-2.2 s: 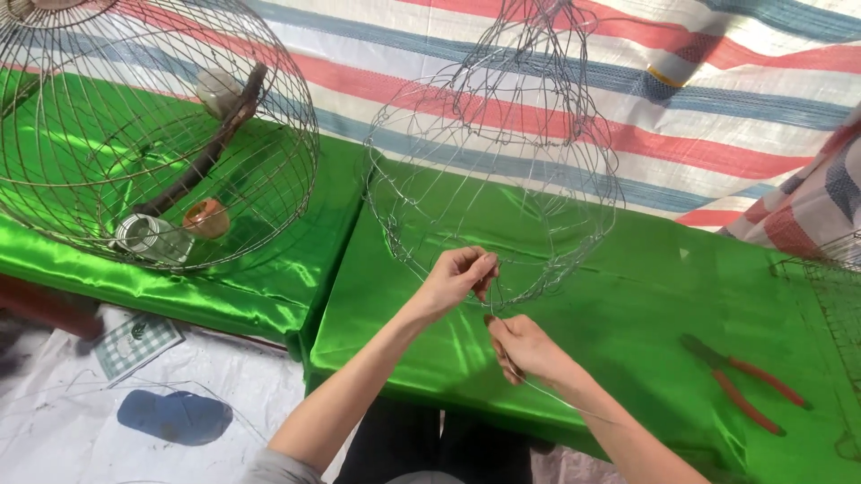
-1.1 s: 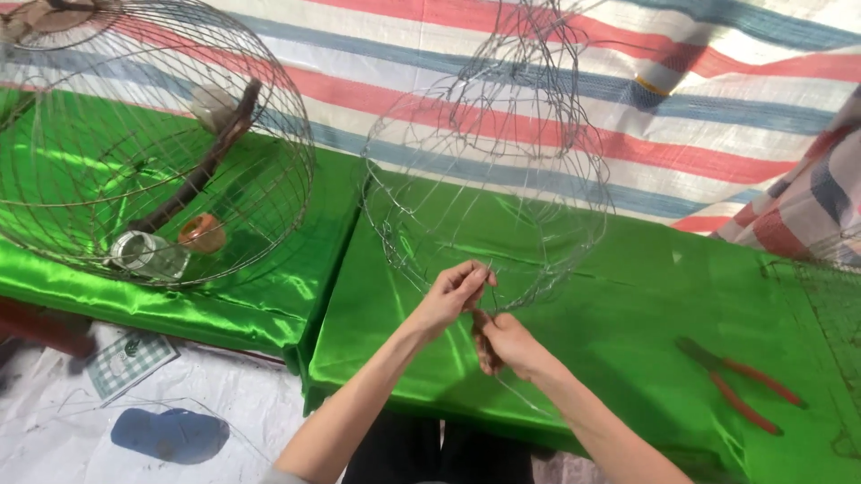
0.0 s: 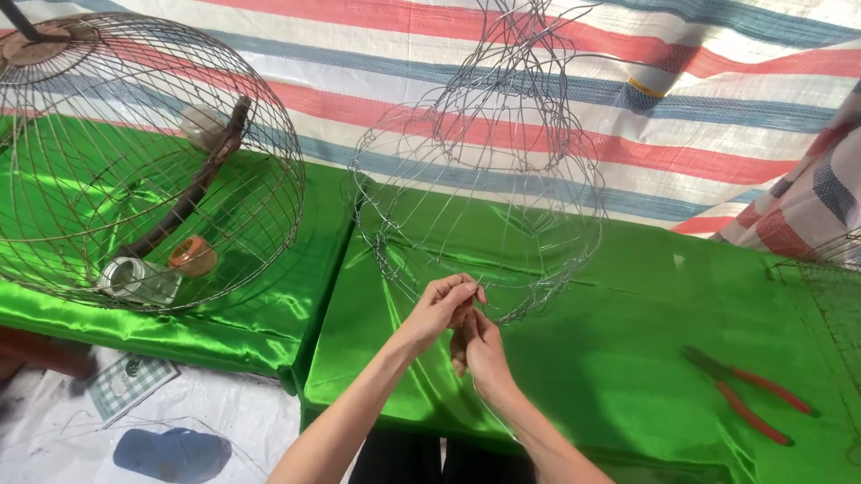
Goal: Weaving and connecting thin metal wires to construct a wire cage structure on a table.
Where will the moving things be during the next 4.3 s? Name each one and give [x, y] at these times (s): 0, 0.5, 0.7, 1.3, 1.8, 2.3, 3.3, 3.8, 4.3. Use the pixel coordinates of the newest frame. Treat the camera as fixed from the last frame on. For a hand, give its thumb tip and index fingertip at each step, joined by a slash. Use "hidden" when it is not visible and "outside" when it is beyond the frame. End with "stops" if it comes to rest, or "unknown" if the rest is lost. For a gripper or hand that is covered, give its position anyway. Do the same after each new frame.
thin silver wire strand: [474, 375] [492, 382] [492, 382] [493, 381] [491, 378] [489, 383] [503, 379] [507, 377] [516, 377]
left hand: [473, 284]/[482, 302] [438, 303]/[453, 293] [445, 333]/[459, 317] [461, 320]/[472, 316] [459, 321]/[467, 325] [460, 320]/[469, 322] [463, 326]/[471, 295] [481, 292]/[488, 289] [483, 294]/[495, 294]
right hand: [467, 312]/[448, 320] [505, 293]/[495, 275] [482, 295]/[479, 275] [485, 293]/[483, 277] [497, 283]/[495, 288] [496, 287]/[498, 290] [477, 293]/[479, 273] [477, 314]/[477, 276] [487, 304]/[482, 279]

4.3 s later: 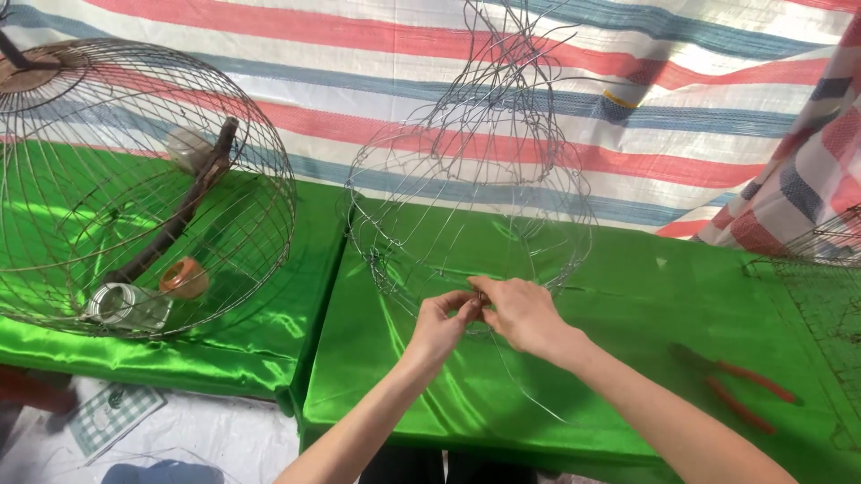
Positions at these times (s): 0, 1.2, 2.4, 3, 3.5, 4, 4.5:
thin silver wire strand: [517, 382] [516, 379] [510, 385] [470, 388] [470, 397] [476, 350] [487, 224]
left hand: [480, 302]/[492, 302] [484, 304]/[493, 294] [473, 280]/[481, 303] [464, 296]/[478, 309] [470, 286]/[472, 315] [472, 289]/[462, 313] [468, 288]/[458, 310]
right hand: [485, 312]/[479, 288] [487, 309]/[483, 299] [548, 402]/[522, 398] [506, 480]/[479, 448] [500, 475]/[467, 439] [505, 359]/[482, 369] [503, 144]/[479, 192]

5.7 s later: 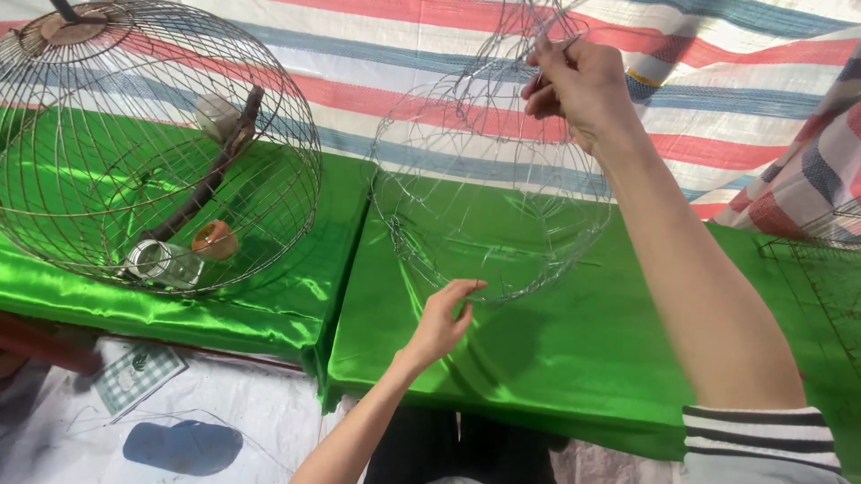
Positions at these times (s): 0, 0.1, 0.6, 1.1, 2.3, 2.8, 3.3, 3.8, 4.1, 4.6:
unfinished silver wire cage: [495, 167] [495, 167] [496, 168] [499, 164] [518, 169] [518, 164] [519, 164] [511, 164] stops
thin silver wire strand: [519, 141] [522, 141] [520, 137] [526, 124] [530, 131] [536, 126] [538, 132] stops
left hand: [469, 305]/[485, 284] [471, 304]/[478, 285] [473, 300]/[475, 290] [472, 299]/[475, 291] [522, 151]/[500, 154] [527, 151]/[532, 148] [530, 148]/[527, 145] [531, 146]/[531, 144] [533, 141]/[534, 142] [528, 145]/[529, 136]
right hand: [539, 40]/[529, 65] [544, 55]/[533, 56] [540, 57]/[525, 60] [547, 54]/[533, 67] [566, 55]/[549, 68] [536, 136]/[522, 143] [536, 160]/[535, 131] [532, 167]/[523, 147] [527, 167]/[524, 152] [518, 166]/[520, 149]

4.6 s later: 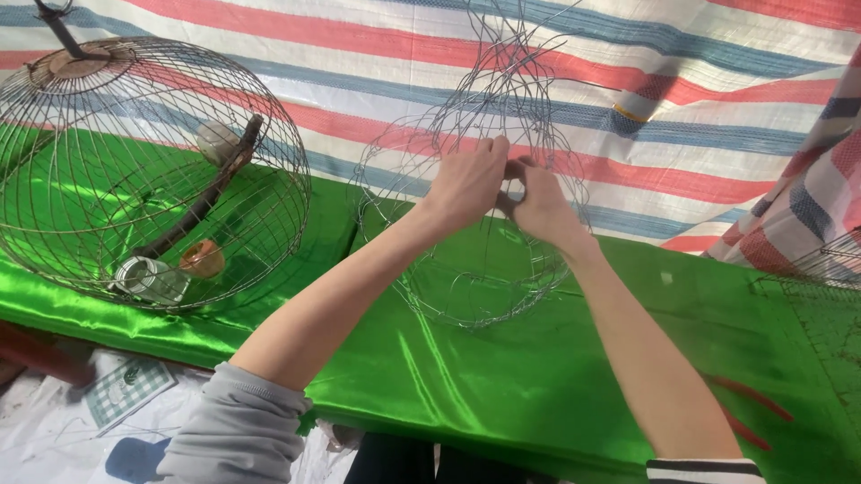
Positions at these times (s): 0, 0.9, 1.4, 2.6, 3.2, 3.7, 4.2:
thin silver wire strand: [507, 164] [495, 147] [504, 169] [505, 175] [504, 174] [505, 176] [514, 175]
left hand: [495, 175]/[496, 166] [407, 287]/[403, 284] [429, 301]/[433, 301] [395, 271]/[397, 255] [384, 253]/[396, 250] [391, 270]/[384, 252] [417, 290]/[400, 277]
right hand: [485, 194]/[488, 178] [498, 144]/[498, 147] [507, 158]/[510, 162] [508, 164]/[509, 179] [510, 165]/[512, 178] [504, 170]/[509, 180] [511, 168]/[516, 180]

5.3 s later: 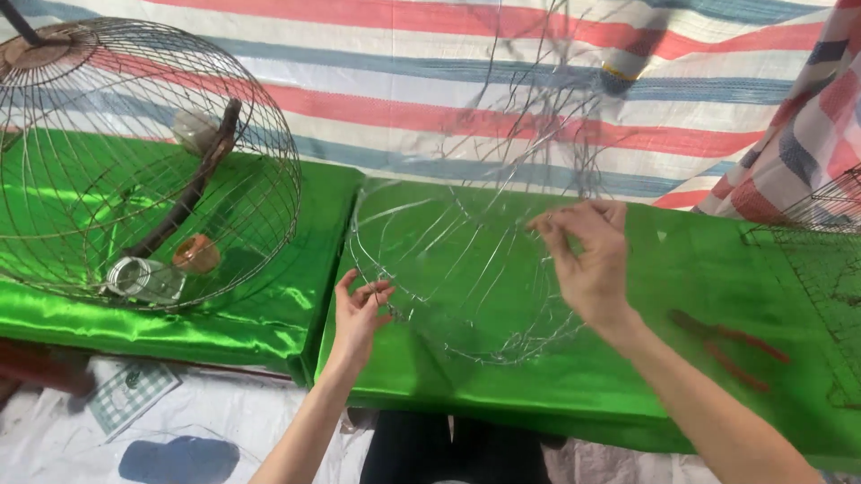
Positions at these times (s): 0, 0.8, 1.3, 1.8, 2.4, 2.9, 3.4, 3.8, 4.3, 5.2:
unfinished silver wire cage: [487, 215] [478, 220] [474, 221] [472, 222] [484, 217] [494, 228] [494, 234] [487, 231] [488, 233] [481, 220]
left hand: [383, 292]/[349, 273] [370, 298]/[353, 280] [355, 300]/[340, 273] [350, 295]/[351, 277] [510, 239]/[516, 223] [514, 205]/[514, 216] [532, 248]/[526, 238] [527, 245]/[529, 247] [533, 257]/[538, 242] [492, 342]/[502, 332]
right hand: [541, 222]/[533, 231] [530, 217]/[527, 223] [529, 216]/[522, 222] [531, 217]/[524, 223] [521, 217]/[521, 221] [523, 213]/[526, 228] [529, 220]/[524, 233] [526, 220]/[524, 228] [522, 225]/[528, 240] [516, 237]/[513, 220]

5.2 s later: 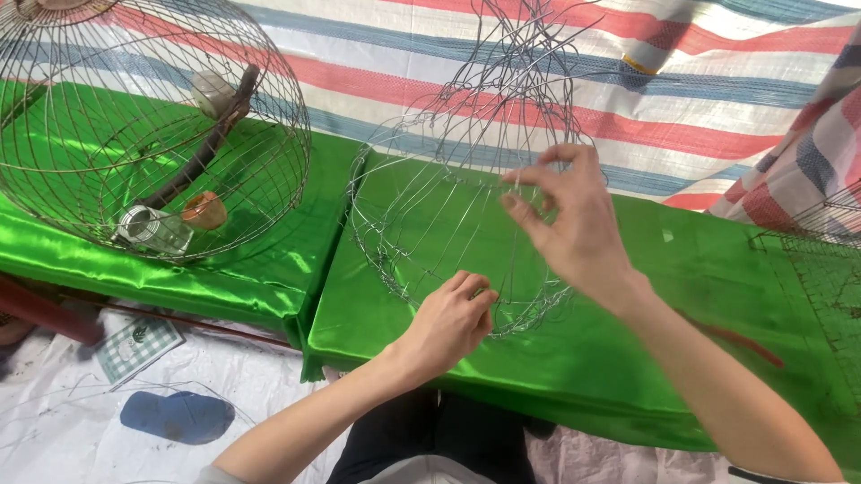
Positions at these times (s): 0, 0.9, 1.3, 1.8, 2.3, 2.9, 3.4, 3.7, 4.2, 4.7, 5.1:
left hand: [481, 309]/[492, 301] [422, 270]/[427, 231] [425, 278]/[431, 236] [408, 272]/[415, 234] [409, 302]/[416, 286] [457, 295]/[464, 271] [465, 291]/[469, 297] [469, 290]/[473, 295] [475, 289]/[475, 293] [477, 284]/[476, 293] [499, 279]/[497, 291]
right hand: [509, 199]/[508, 182] [491, 195]/[484, 204] [484, 187]/[472, 196] [486, 188]/[475, 197] [487, 185]/[475, 195] [481, 187]/[472, 196] [499, 227]/[480, 203] [501, 306]/[545, 247] [480, 302]/[522, 250] [501, 312]/[532, 269] [505, 311]/[548, 272]

